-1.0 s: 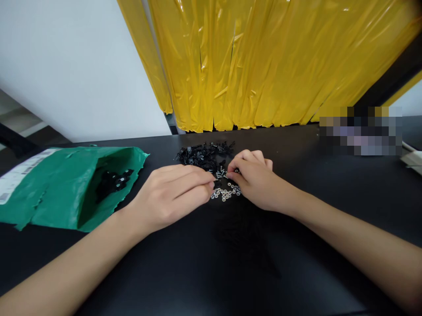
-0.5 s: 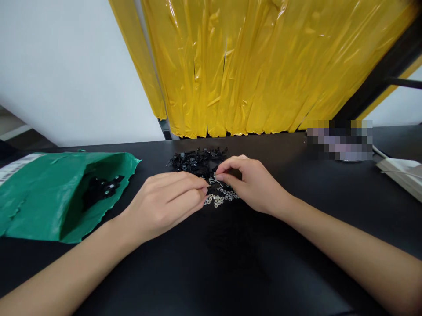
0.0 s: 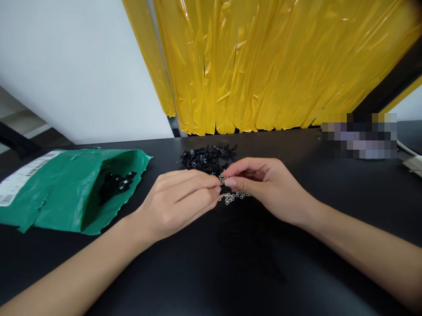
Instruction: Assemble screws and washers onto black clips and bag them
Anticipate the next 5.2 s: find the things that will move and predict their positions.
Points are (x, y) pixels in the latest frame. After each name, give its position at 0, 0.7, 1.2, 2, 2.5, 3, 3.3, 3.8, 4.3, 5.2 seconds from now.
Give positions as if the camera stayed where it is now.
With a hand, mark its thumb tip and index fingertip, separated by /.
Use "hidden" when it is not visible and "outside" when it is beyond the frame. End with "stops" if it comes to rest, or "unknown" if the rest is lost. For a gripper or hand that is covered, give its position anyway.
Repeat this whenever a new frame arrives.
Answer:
small silver screw: (222, 178) hidden hidden hidden (229, 186) hidden hidden hidden hidden (222, 184)
left hand: (220, 196)/(216, 200) (221, 197)/(222, 196) (220, 196)/(224, 194) (225, 198)/(227, 196) (225, 198)/(226, 197) (227, 202)/(227, 199) (226, 200)/(224, 197) (226, 199)/(224, 197) (228, 200)/(229, 200) (227, 199)/(228, 201)
right hand: (224, 187)/(222, 179) (224, 186)/(219, 186) (227, 189)/(225, 186) (224, 191)/(224, 188) (227, 185)/(223, 184) (223, 196)/(228, 193) (226, 187)/(224, 188) (225, 192)/(228, 191) (227, 190)/(230, 189) (228, 186)/(225, 187)

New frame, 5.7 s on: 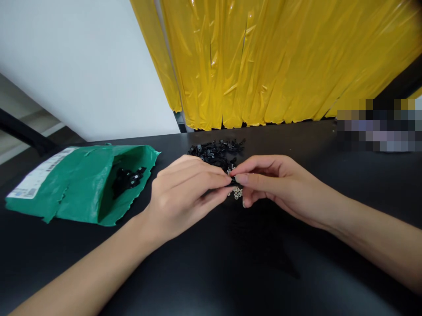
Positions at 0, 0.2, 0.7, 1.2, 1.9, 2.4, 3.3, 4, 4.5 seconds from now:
black plastic clip: (234, 182) (234, 185) (234, 179) (234, 174) (243, 167) (237, 183) (237, 184) (233, 188) (237, 186)
small silver screw: (232, 175) (232, 175) (232, 174) hidden hidden hidden hidden (237, 184) hidden
left hand: (235, 189)/(235, 190) (235, 190)/(231, 193) (233, 186)/(227, 192) (230, 182)/(228, 182) (220, 155)/(226, 161) (236, 174)/(235, 174) (235, 172)/(238, 182) (233, 177)/(236, 179) (237, 179)/(236, 180)
right hand: (236, 180)/(232, 179) (234, 181)/(236, 180) (233, 175)/(231, 178) (238, 167)/(229, 170) (246, 168)/(238, 157) (238, 185)/(236, 176) (240, 191)/(237, 166) (237, 197)/(226, 166) (240, 189)/(233, 174)

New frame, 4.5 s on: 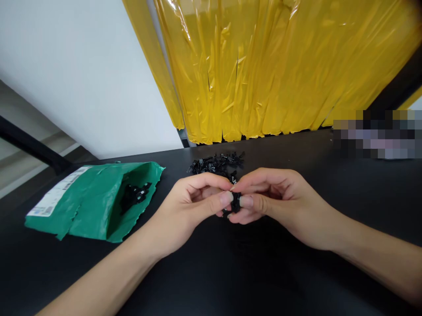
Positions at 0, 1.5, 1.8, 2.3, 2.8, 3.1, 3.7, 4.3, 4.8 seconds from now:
black plastic clip: (235, 202) (224, 186) (225, 193) (229, 190) (230, 193) (235, 202) (235, 194) (233, 196) (228, 188)
small silver screw: hidden (226, 181) (227, 181) (230, 182) (230, 184) (231, 184) (231, 186) (231, 188) (231, 190)
left hand: (235, 195)/(235, 196) (220, 193)/(224, 183) (222, 196)/(229, 190) (226, 201)/(232, 190) (225, 202)/(234, 199) (227, 209)/(236, 207) (229, 204)/(234, 203) (227, 205)/(234, 203) (225, 195)/(223, 192)
right hand: (238, 205)/(231, 191) (238, 184)/(237, 176) (230, 203)/(225, 188) (233, 201)/(228, 186) (237, 188)/(228, 193) (232, 197)/(237, 200) (234, 188)/(231, 190) (235, 189)/(230, 193) (238, 190)/(228, 182)

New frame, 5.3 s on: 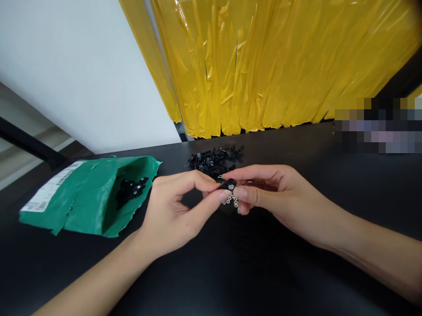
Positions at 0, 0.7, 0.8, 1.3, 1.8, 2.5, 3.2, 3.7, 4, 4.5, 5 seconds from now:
black plastic clip: (228, 185) (237, 186) (239, 189) (236, 203) (239, 203) (244, 202) (240, 206) (237, 196) (181, 165) hidden hidden
left hand: (225, 195)/(218, 199) (236, 207)/(230, 202) (226, 194)/(226, 194) (245, 201)/(237, 201) (239, 193)/(236, 209) (242, 201)/(245, 200) (247, 202)/(246, 201) (245, 204)/(243, 196) (182, 170)/(180, 163) (143, 166)/(140, 157) unknown
right hand: (231, 194)/(222, 181) (239, 192)/(233, 182) (239, 192)/(233, 182) (238, 207)/(235, 192) (240, 198)/(242, 189) (245, 198)/(248, 193) (244, 203)/(246, 196) (240, 198)/(246, 188) (239, 187)/(237, 179) (239, 195)/(237, 193) (241, 186)/(243, 193)

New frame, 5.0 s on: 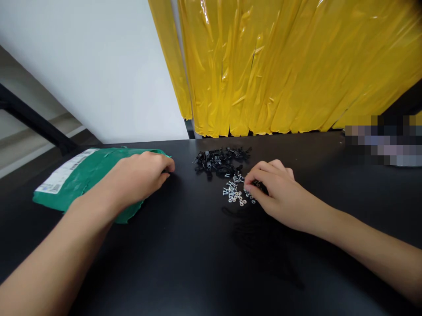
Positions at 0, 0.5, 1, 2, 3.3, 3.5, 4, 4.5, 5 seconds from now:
black plastic clip: hidden hidden hidden (244, 177) (220, 173) (224, 178) (227, 179) stops
right hand: (247, 186)/(248, 192) (248, 208)/(253, 205) (247, 195)/(250, 197) (243, 183)/(245, 191) (239, 187)/(239, 190) (239, 182)/(236, 179) (239, 183)/(235, 182) (239, 183)/(233, 185) (240, 187)/(238, 196)

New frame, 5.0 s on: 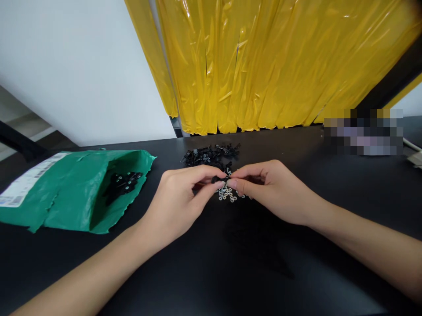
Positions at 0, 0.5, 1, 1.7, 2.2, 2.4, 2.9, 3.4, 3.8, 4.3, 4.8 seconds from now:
black plastic clip: (218, 179) (218, 180) (215, 174) (223, 181) (224, 188) (224, 189) (218, 186) (206, 176) (220, 194) (217, 203) (232, 191)
small silver screw: (229, 178) (231, 178) (230, 174) hidden hidden hidden (226, 182) (231, 172) (229, 191) hidden hidden
left hand: (223, 183)/(226, 179) (222, 186)/(225, 180) (223, 182)/(224, 173) (231, 191)/(229, 178) (233, 206)/(231, 188) (233, 204)/(230, 188) (227, 192)/(224, 187) (215, 180)/(208, 180) (224, 197)/(224, 195) (226, 204)/(231, 202) (235, 194)/(237, 196)
right hand: (229, 185)/(228, 194) (230, 185)/(231, 193) (231, 181)/(226, 188) (234, 186)/(226, 193) (234, 193)/(230, 194) (235, 192)/(231, 194) (238, 192)/(228, 190) (238, 179)/(234, 176) (225, 202)/(238, 194) (224, 204)/(239, 202) (234, 186)/(241, 198)

